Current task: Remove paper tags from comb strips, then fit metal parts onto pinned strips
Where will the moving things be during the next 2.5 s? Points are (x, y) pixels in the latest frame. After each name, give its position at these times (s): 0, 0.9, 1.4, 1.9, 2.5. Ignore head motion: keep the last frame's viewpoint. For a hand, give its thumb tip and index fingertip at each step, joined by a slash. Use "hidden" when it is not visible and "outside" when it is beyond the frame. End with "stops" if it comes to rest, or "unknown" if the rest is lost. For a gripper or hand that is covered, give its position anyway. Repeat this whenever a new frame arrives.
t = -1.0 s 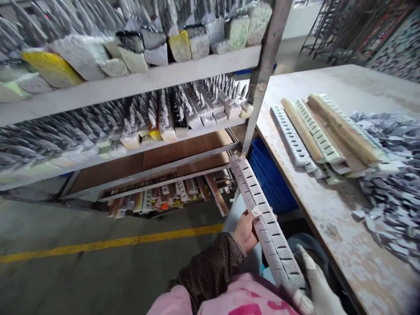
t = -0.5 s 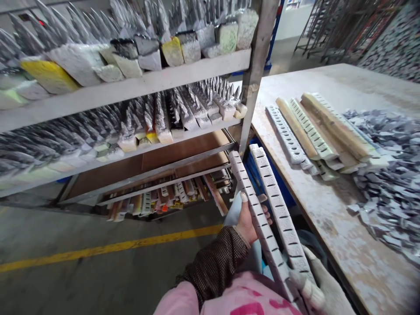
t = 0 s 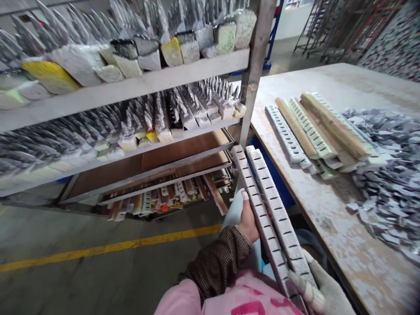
white slotted comb strip with wooden back: (264, 222) (263, 220) (260, 220) (260, 219) (257, 216)
white slotted comb strip with wooden back: (278, 214) (276, 217) (273, 218) (271, 215) (269, 214)
right hand: (293, 270)/(287, 247) (286, 267)/(282, 249) (287, 277)/(300, 249) (291, 279)/(306, 253) (288, 279)/(293, 250)

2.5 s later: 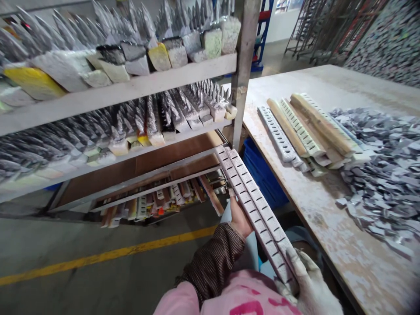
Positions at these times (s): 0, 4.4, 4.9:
white slotted comb strip with wooden back: (264, 213) hidden (341, 115)

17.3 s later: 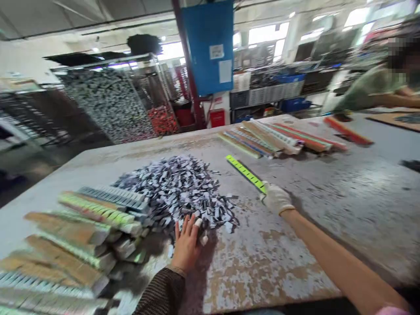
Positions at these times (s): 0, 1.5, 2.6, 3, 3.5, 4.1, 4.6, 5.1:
neon yellow slotted strip: hidden (260, 205) (237, 268) (229, 295) (223, 295) (225, 282) (235, 274) (239, 268)
small grey metal part: hidden hidden (224, 188) (238, 189) (241, 243) (250, 247) (258, 207) (256, 207)
left hand: (198, 237)/(200, 224) (197, 252)/(189, 236) (218, 308)/(223, 287) (226, 311)/(220, 296) (244, 249)/(237, 261) (251, 249)/(241, 265) (256, 254)/(246, 237) (255, 258)/(249, 243)

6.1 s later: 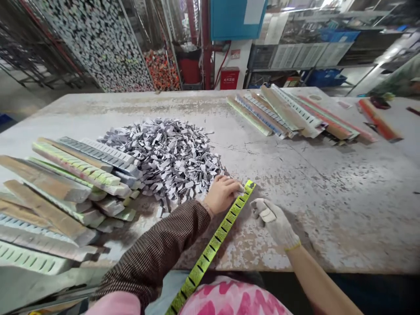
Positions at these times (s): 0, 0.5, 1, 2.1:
neon yellow slotted strip: (213, 247) (211, 251) (219, 245) (226, 246)
small grey metal part: (241, 188) (245, 207) (254, 218) (251, 192)
left hand: (235, 191)/(240, 194) (242, 213)/(238, 219) (248, 220)/(235, 228) (242, 224)/(238, 212)
right hand: (258, 202)/(252, 208) (253, 198)/(255, 203) (255, 217)/(256, 225) (251, 193)/(255, 195)

